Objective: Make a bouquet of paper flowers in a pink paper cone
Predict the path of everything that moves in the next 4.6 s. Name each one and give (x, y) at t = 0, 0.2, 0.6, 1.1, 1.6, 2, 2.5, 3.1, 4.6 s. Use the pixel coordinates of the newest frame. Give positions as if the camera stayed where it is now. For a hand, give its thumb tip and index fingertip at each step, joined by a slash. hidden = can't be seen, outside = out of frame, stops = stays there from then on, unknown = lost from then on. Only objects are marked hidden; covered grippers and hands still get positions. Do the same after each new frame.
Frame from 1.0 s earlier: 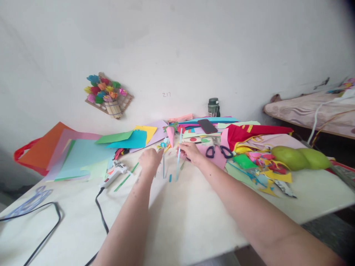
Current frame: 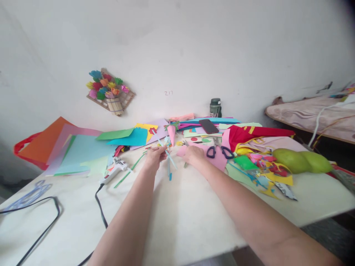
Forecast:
black-handled scissors: hidden hidden (187, 151) (187, 144) (180, 152) (179, 153) (179, 153) (189, 145) (183, 152)
pink paper flower with blue stem: (169, 155) (167, 153) (164, 151) (153, 147) (148, 147) (154, 146) (154, 147) (168, 155) (177, 159)
blue paper flower with blue stem: (169, 162) (169, 162) (169, 162) (169, 162) (169, 162) (169, 162) (169, 162) (169, 162) (158, 143)
left hand: (168, 146)/(167, 150) (168, 145)/(166, 149) (166, 145)/(163, 151) (156, 141)/(154, 148) (150, 141)/(148, 147) (158, 142)/(155, 148) (159, 143)/(158, 147) (170, 151)/(167, 154) (162, 147)/(156, 143)

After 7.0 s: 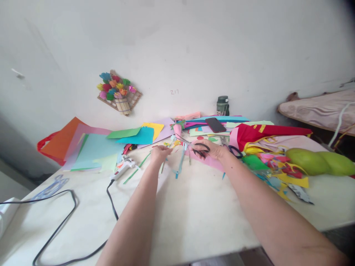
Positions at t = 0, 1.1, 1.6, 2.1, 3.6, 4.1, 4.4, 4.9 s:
black-handled scissors: (192, 145) (190, 149) (189, 150) (185, 158) (191, 156) (193, 146) (190, 148) (189, 151)
orange paper flower with yellow stem: (169, 149) (165, 150) (161, 148) (157, 145) (164, 145) (182, 157) stops
left hand: (173, 152)/(170, 154) (162, 153)/(162, 151) (162, 151)/(160, 150) (161, 147)/(160, 148) (167, 149)/(167, 151) (171, 150)/(169, 155) (167, 150)/(164, 148) (167, 148)/(162, 143)
right hand: (191, 148)/(195, 153) (186, 151)/(189, 155) (185, 153)/(190, 156) (183, 164)/(189, 164) (189, 162)/(195, 161) (195, 149)/(194, 152) (191, 152)/(192, 156) (188, 157)/(193, 159)

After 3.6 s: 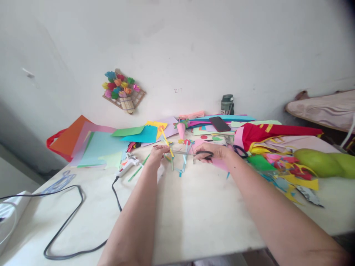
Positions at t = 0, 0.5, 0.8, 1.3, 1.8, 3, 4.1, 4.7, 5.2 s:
black-handled scissors: (195, 154) (197, 145) (194, 146) (193, 150) (192, 152) (189, 160) (189, 160) (187, 162) (194, 159)
orange paper flower with yellow stem: (168, 143) (185, 156) stops
left hand: (171, 148)/(170, 149) (175, 149)/(173, 153) (170, 149)/(168, 146) (170, 146)/(165, 141) (172, 150)/(168, 143) (170, 141)/(168, 138) (170, 142)/(170, 141) (170, 142)/(171, 141) (167, 143)/(168, 143)
right hand: (193, 161)/(199, 160) (199, 147)/(198, 151) (195, 151)/(196, 154) (191, 155)/(197, 157) (190, 159)/(198, 159) (188, 168)/(192, 164) (188, 168)/(191, 165) (187, 170)/(190, 166) (195, 167)/(200, 164)

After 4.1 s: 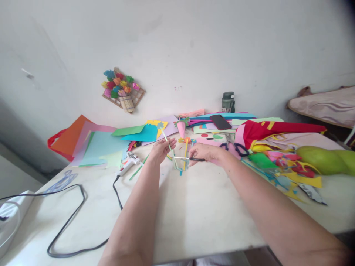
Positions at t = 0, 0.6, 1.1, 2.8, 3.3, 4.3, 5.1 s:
black-handled scissors: (189, 159) (188, 160) (195, 158) (195, 146) (192, 153) (189, 158) (199, 150)
pale blue paper flower with pale green stem: (173, 159) (173, 159) (173, 159) (168, 144) (168, 148) (172, 145) (171, 148)
left hand: (170, 141)/(170, 140) (170, 141)/(171, 139) (167, 142)/(169, 142) (171, 142)/(171, 142) (171, 146)/(170, 148) (174, 143)/(174, 144) (175, 146)/(172, 149)
right hand: (189, 166)/(192, 163) (188, 169)/(191, 164) (196, 165)/(201, 163) (193, 150)/(198, 154) (190, 159)/(195, 159) (187, 166)/(191, 163) (199, 155)/(204, 155)

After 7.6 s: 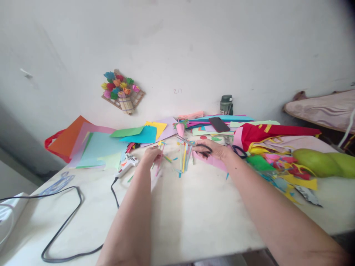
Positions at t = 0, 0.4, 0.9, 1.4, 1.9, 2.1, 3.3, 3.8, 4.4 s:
black-handled scissors: (194, 146) (191, 153) (189, 155) (188, 162) (187, 163) (187, 163) (195, 148) (193, 151) (191, 156)
paper flower with pink stem: (160, 160) (160, 158) (164, 158) (166, 151) (170, 153) (170, 153) (183, 157) (183, 157) hidden
left hand: (161, 153)/(160, 153) (162, 151)/(162, 150) (168, 149)/(165, 149) (166, 142)/(167, 142) (167, 142)/(168, 142) (168, 142)/(168, 142) (158, 152)/(155, 151) (157, 154)/(155, 153) (166, 146)/(164, 143)
right hand: (192, 150)/(197, 152) (189, 159)/(195, 160) (187, 162)/(194, 163) (188, 170)/(192, 167) (184, 172)/(188, 167) (185, 172)/(189, 166) (195, 152)/(197, 155) (192, 156)/(196, 157) (189, 164)/(195, 162)

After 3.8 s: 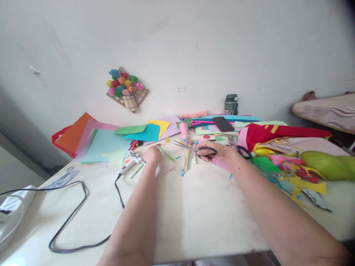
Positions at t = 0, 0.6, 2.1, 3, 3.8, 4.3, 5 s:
black-handled scissors: (196, 150) (195, 154) (191, 158) (195, 160) (197, 151) (195, 151) (190, 160)
yellow paper flower with pale green stem: (160, 150) (167, 141) (174, 143) (172, 139) (188, 159) (188, 159) hidden
paper flower with dark green stem: (138, 170) (138, 170) (138, 170) (138, 170) hidden hidden (166, 149)
left hand: (160, 152)/(158, 150) (169, 145)/(167, 141) (175, 140)/(174, 142) (176, 142)/(173, 145) (157, 149)/(153, 148) unknown
right hand: (196, 154)/(199, 156) (193, 162)/(198, 161) (189, 166)/(195, 163) (197, 166)/(201, 165) (196, 156)/(201, 158) (194, 157)/(199, 158) (189, 167)/(192, 166)

